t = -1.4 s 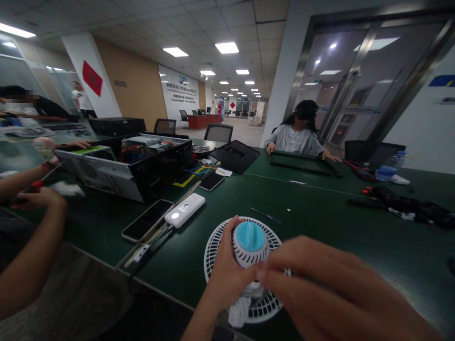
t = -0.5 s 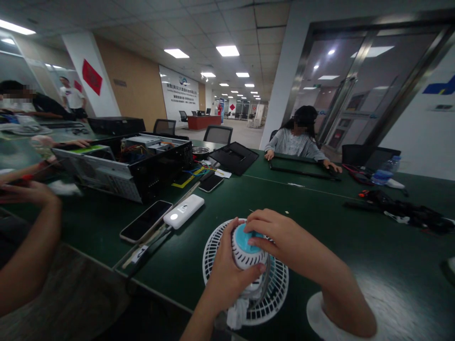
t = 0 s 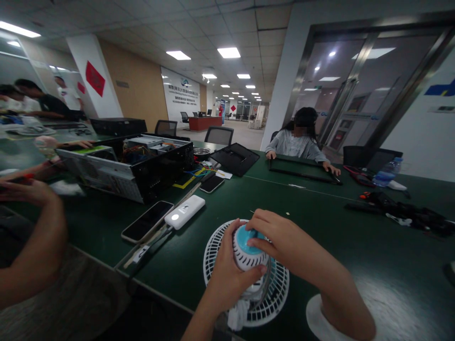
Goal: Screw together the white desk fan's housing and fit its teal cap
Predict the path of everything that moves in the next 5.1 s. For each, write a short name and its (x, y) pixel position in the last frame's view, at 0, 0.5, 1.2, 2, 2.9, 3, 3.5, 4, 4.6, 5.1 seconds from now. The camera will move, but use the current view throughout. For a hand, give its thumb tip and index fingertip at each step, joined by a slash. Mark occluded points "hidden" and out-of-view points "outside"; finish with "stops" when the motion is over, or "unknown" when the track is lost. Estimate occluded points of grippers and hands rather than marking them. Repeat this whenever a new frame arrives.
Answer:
right hand: (250, 240)/(246, 234) (247, 235)/(246, 231) (250, 226)/(242, 226) (255, 246)/(242, 238) (252, 246)/(242, 239) (251, 244)/(243, 238) (244, 239)/(247, 235) (248, 226)/(245, 224) (250, 247)/(242, 240) (244, 226)/(242, 227)

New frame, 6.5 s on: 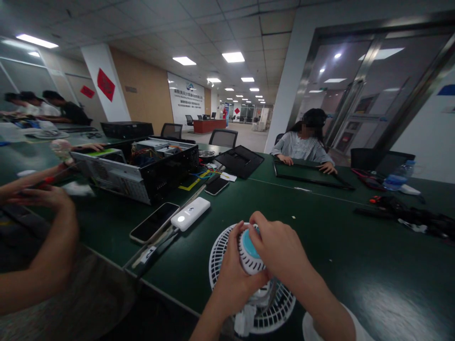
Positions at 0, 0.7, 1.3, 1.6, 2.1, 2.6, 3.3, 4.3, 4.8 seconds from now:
right hand: (253, 225)/(252, 227) (254, 241)/(254, 242) (263, 240)/(248, 236) (262, 250)/(252, 243) (253, 230)/(250, 225) (264, 251)/(255, 246) (257, 243)/(256, 239) (260, 250)/(250, 244) (257, 227)/(253, 229)

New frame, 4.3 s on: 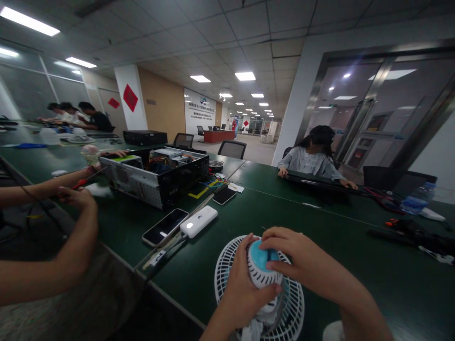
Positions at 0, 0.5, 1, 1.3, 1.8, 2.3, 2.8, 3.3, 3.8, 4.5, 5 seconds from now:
left hand: (276, 286)/(252, 237) (276, 287)/(253, 237) (277, 287)/(252, 237) (276, 287)/(252, 236) (277, 287)/(251, 237) (277, 288)/(252, 236) (276, 286)/(252, 237) (276, 287)/(252, 237) (276, 282)/(252, 237) (235, 259)/(222, 239) (234, 270)/(221, 251)
right hand: (267, 262)/(258, 255) (265, 239)/(260, 241) (267, 255)/(259, 255) (262, 242)/(259, 242) (273, 257)/(254, 253) (261, 245)/(258, 244) (271, 260)/(259, 256) (263, 244)/(258, 243) (266, 263)/(264, 260) (275, 256)/(261, 253) (266, 256)/(266, 257)

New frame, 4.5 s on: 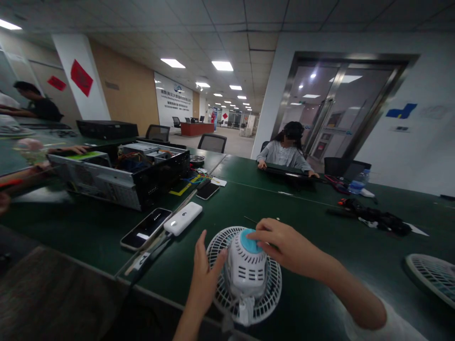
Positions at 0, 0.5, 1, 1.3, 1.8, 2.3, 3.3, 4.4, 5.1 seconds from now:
white desk fan: (246, 272) (246, 272) (251, 274) (254, 277) (253, 276) (253, 275) (248, 277) (249, 278) (276, 255)
round teal cap: (252, 241) (253, 242) (265, 245) (269, 249) (269, 247) (269, 248) (268, 249) (268, 249) (340, 271)
left hand: (223, 249)/(209, 233) (222, 259)/(208, 244) (230, 263)/(215, 254) (234, 268)/(216, 260) (233, 268)/(216, 258) (232, 269)/(216, 258) (233, 271)/(217, 259) (233, 271)/(217, 259) (276, 262)/(258, 252)
right hand: (259, 241)/(247, 240) (251, 242)/(251, 243) (264, 234)/(261, 234) (272, 249)/(265, 249) (266, 251)/(264, 248) (273, 247)/(263, 247) (273, 248)/(261, 240) (277, 257)/(269, 251) (349, 270)/(345, 280)

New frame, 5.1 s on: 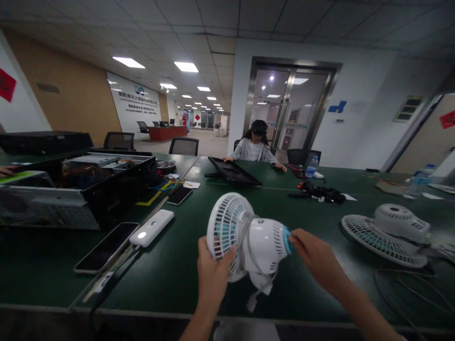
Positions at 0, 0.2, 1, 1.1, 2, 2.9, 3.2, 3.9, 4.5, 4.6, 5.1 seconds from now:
white desk fan: (247, 242) (302, 207) (316, 224) (308, 202) (210, 250) (215, 255) (215, 255) (218, 257) (220, 265) stops
round teal cap: (287, 240) (335, 235) (332, 252) (344, 251) (306, 241) (265, 248) stops
left hand: (235, 245)/(220, 241) (294, 217)/(291, 204) (325, 218)/(321, 210) (321, 208)/(317, 200) (195, 252)/(192, 246) unknown
right hand: (289, 237)/(289, 246) (330, 237)/(328, 238) (333, 252)/(332, 249) (339, 254)/(338, 250) (303, 240)/(303, 237) unknown

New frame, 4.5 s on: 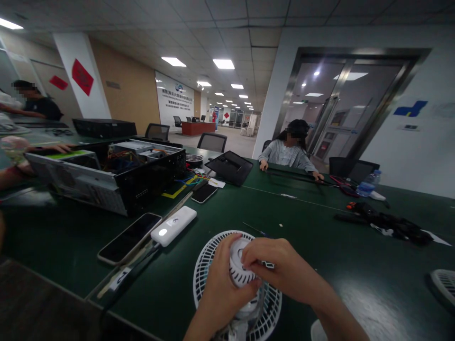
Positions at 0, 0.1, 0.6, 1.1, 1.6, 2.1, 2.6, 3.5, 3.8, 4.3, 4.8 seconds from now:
small blue-handled screwdriver: (256, 229) (256, 229) (256, 229) (256, 229) (269, 208) (257, 232) (250, 237) (255, 246) (256, 246) (254, 252) (252, 248)
right hand: (246, 265)/(245, 275) (246, 266)/(246, 276) (256, 272)/(245, 287) (270, 227)/(266, 226) (273, 212)/(275, 211) (255, 216)/(258, 226) (243, 220)/(249, 228) (257, 238)/(250, 230) (262, 236)/(251, 230) (253, 234)/(244, 223) (257, 234)/(242, 216)

